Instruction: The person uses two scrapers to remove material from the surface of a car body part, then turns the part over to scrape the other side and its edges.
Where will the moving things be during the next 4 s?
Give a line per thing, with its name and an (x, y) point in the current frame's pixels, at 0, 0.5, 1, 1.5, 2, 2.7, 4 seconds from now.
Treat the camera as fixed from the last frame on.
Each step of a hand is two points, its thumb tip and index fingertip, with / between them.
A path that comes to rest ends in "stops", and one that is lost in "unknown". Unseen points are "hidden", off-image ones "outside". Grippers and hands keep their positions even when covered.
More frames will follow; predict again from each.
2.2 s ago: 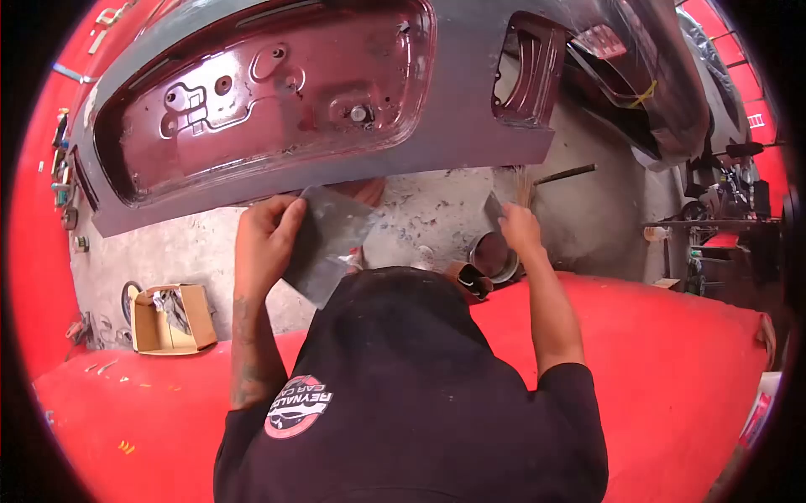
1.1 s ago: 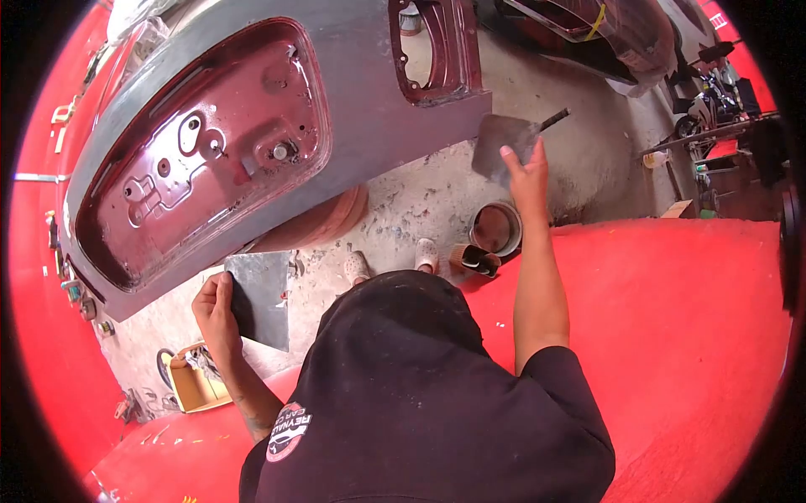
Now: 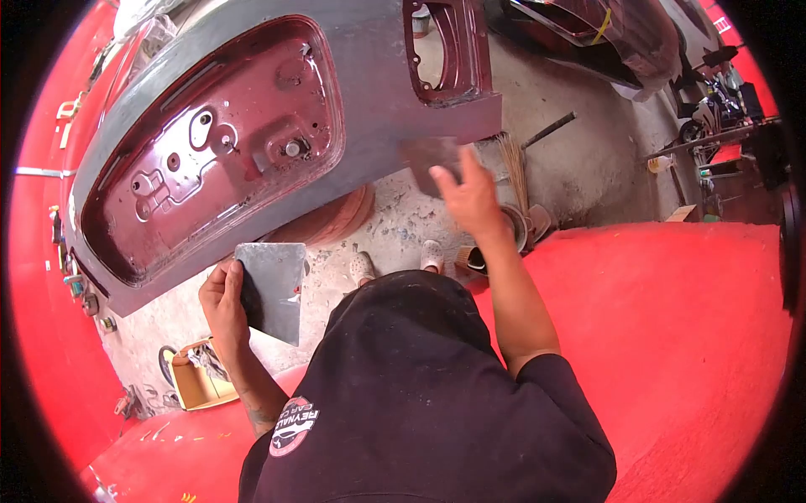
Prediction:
metal scraper with red putty spot: (272, 289) (271, 287) (263, 293) (264, 289) (261, 294) (252, 290) (231, 298)
dark rounded-corner metal scraper: (432, 166) (426, 170) (493, 159) (453, 167) (519, 163) outside outside
left hand: (234, 262)/(245, 265) (232, 260)/(244, 266) (225, 270)/(237, 275) (225, 265)/(238, 270) (223, 271)/(237, 277) (213, 270)/(227, 277) (195, 282)/(208, 287)
right hand: (436, 169)/(446, 155) (434, 172)/(441, 154) (493, 155)/(507, 149) (452, 169)/(464, 158) (521, 157)/(533, 146) outside outside

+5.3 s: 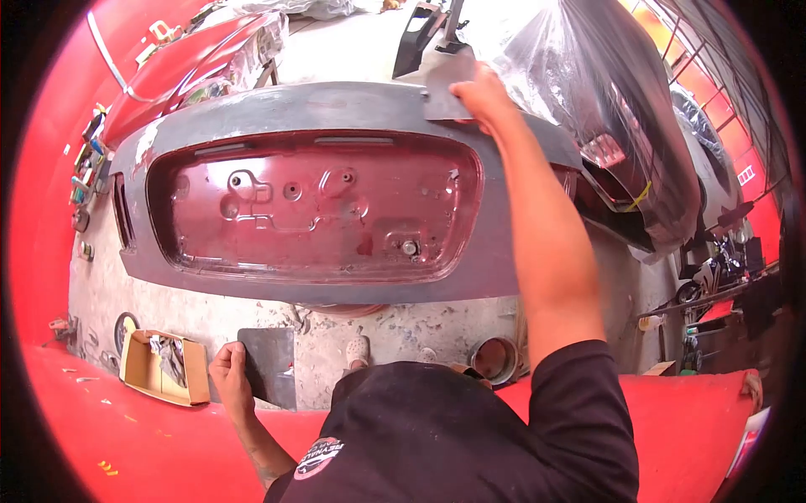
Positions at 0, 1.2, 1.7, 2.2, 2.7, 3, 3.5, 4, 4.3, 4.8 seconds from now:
metal scraper with red putty spot: (268, 365) (261, 369) (243, 379) (249, 377) (271, 340) (272, 351) (370, 318) (414, 349) (412, 353) (371, 352)
dark rounded-corner metal scraper: (450, 87) (479, 92) (327, 72) (478, 94) (499, 146) (491, 141) (490, 208) (480, 339) (467, 366) (491, 334)
left hand: (236, 343)/(246, 354) (231, 352)/(240, 359) (212, 366)/(221, 369) (220, 361)/(230, 368) (240, 315)/(250, 322) (244, 327)/(253, 333) (346, 281)/(354, 290) (406, 314)/(407, 323) (408, 319)/(402, 322) (357, 318)/(353, 321)
right hand: (456, 86)/(471, 68) (482, 90)/(490, 83) (325, 70)/(333, 59) (477, 87)/(480, 76) (502, 143)/(519, 122) (486, 135)/(505, 111) (491, 213)/(513, 188) (497, 349)/(501, 343) (483, 379)/(477, 372) (500, 337)/(505, 330)

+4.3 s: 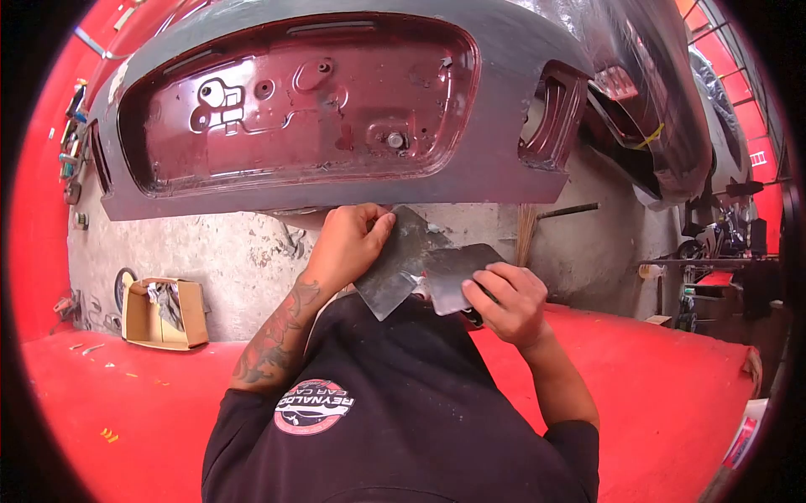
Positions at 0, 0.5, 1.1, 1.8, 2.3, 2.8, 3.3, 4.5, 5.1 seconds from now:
metal scraper with red putty spot: (397, 260) (347, 258) (292, 261) (286, 263) (286, 258) (272, 263) (267, 266) (253, 282) (255, 284)
dark rounded-corner metal scraper: (461, 277) (490, 248) (538, 174) (532, 87) (513, 22) (474, 17) (480, 38) (468, 145) (508, 83)
left hand: (390, 218)/(385, 223) (329, 216)/(327, 222) (260, 226)/(270, 236) (256, 231)/(265, 242) (253, 231)/(262, 239) (238, 237)/(247, 244) (232, 242)/(241, 249) (220, 260)/(230, 267) (219, 263)/(231, 268)
right hand: (479, 294)/(472, 284) (501, 252)/(506, 245) (541, 169)/(556, 158) (528, 82)/(562, 67) (507, 42)/(536, 21) (483, 38)/(486, 7) (486, 60)/(489, 29) (458, 164)/(483, 139) (501, 96)/(520, 66)

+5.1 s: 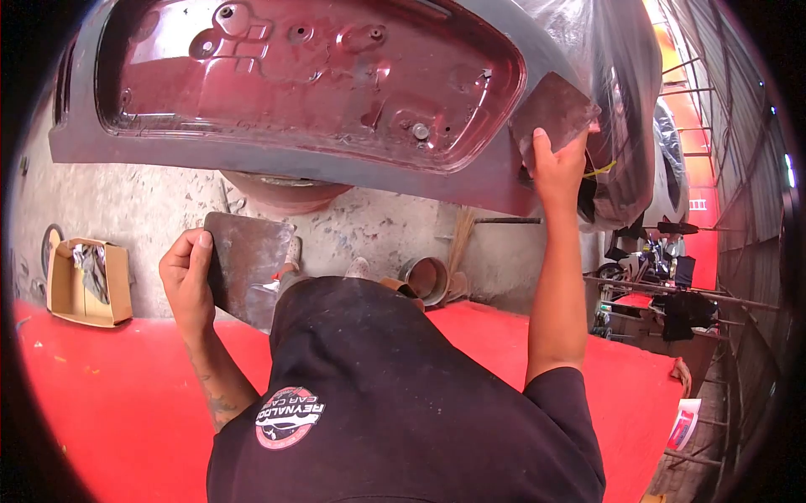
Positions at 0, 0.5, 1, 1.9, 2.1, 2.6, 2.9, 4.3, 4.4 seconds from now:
metal scraper with red putty spot: (247, 265) (261, 250) (239, 238) (196, 200) (179, 198) (172, 201) (120, 205) (159, 170) (165, 162)
dark rounded-corner metal scraper: (552, 118) (542, 114) (515, 163) (442, 191) (462, 207) (364, 172) (463, 210) (330, 224) (335, 235)
left hand: (202, 235)/(214, 242) (216, 212)/(225, 221) (200, 199)/(209, 210) (166, 152)/(173, 164) (150, 150)/(158, 161) (136, 150)/(146, 159) (96, 168)/(108, 172) (137, 110)/(146, 121) (143, 100)/(153, 112)
right hand: (543, 127)/(565, 108) (529, 129)/(557, 114) (501, 169)/(529, 153) (421, 196)/(449, 187) (438, 203)/(449, 202) (332, 193)/(335, 190) (448, 217)/(461, 217) (345, 236)/(346, 224) (348, 250)/(350, 235)

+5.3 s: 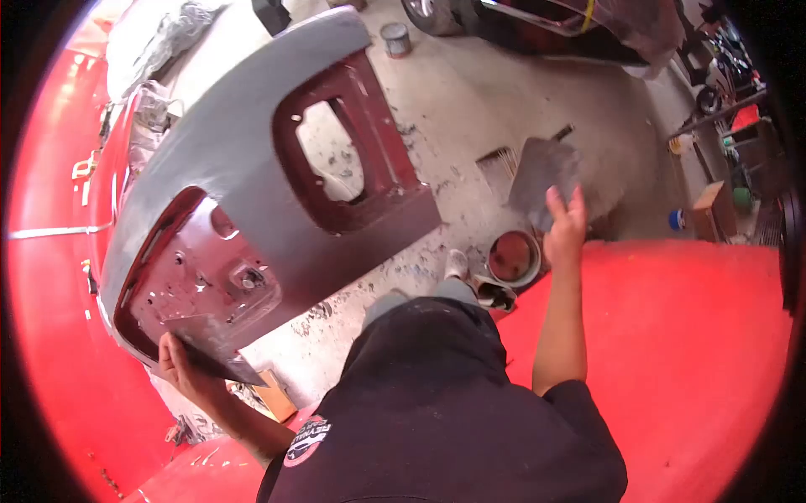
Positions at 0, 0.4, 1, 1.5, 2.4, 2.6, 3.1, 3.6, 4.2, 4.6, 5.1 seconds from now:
metal scraper with red putty spot: (212, 350) (194, 347) (226, 330) (332, 349) (571, 113) (569, 121) (549, 127) (547, 120) (561, 123) (560, 115) (559, 109)
dark rounded-corner metal scraper: (543, 181) (561, 178) outside outside (322, 16) (314, 4) (327, 4) (332, 16) (364, 4) (359, 6) (370, 16)
left hand: (167, 338)/(177, 333) (154, 344)/(155, 330) (194, 354)/(181, 328) (305, 404)/(288, 376) (607, 144)/(590, 128) (605, 154)/(587, 137) (582, 160)/(565, 162) (586, 161)/(569, 144) (590, 149)/(573, 147) (589, 143)/(572, 139) (592, 141)/(576, 125)
right hand: (553, 190)/(563, 181) (575, 178)/(576, 166) outside outside (321, 2)/(295, 11) outside/(294, 3) outside/(303, 1) (329, 3)/(303, 11) outside outside (374, 3)/(360, 6)

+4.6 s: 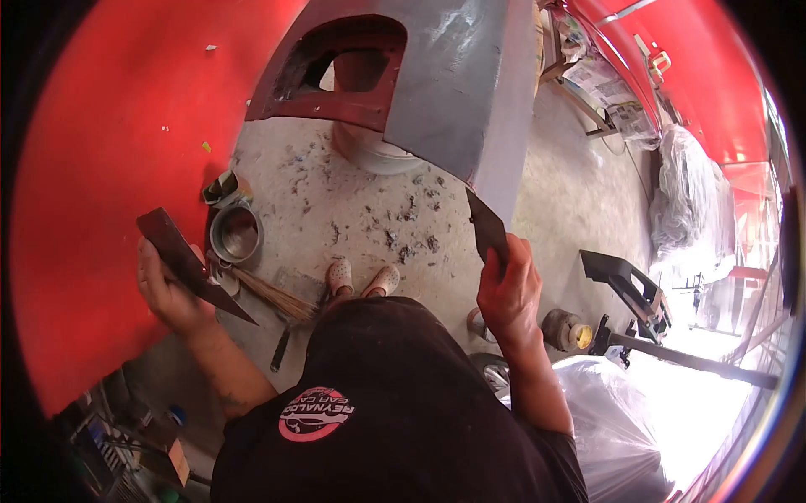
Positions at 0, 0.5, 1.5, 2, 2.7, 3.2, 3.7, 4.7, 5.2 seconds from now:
metal scraper with red putty spot: (189, 264) (194, 271) (193, 255) (205, 261) (185, 277) (201, 259) (197, 265) (205, 251) (206, 255)
dark rounded-corner metal scraper: (486, 228) (444, 200) (489, 243) (459, 203) (520, 228) (476, 193) (496, 204) (488, 249) (494, 220)
left hand: (145, 245)/(160, 236) (145, 252)/(165, 257) (148, 234)/(166, 234) (161, 245)/(181, 238) (145, 264)/(157, 252) (157, 243)/(175, 239) (161, 250)/(172, 231) (160, 225)/(180, 228) (163, 234)/(178, 226)
right hand: (496, 252)/(504, 233) (467, 233)/(462, 194) (498, 260)/(510, 233) (482, 223)/(488, 184) (508, 245)/(537, 223) (471, 220)/(505, 193) (479, 224)/(516, 206) (479, 258)/(500, 240) (480, 232)/(504, 211)

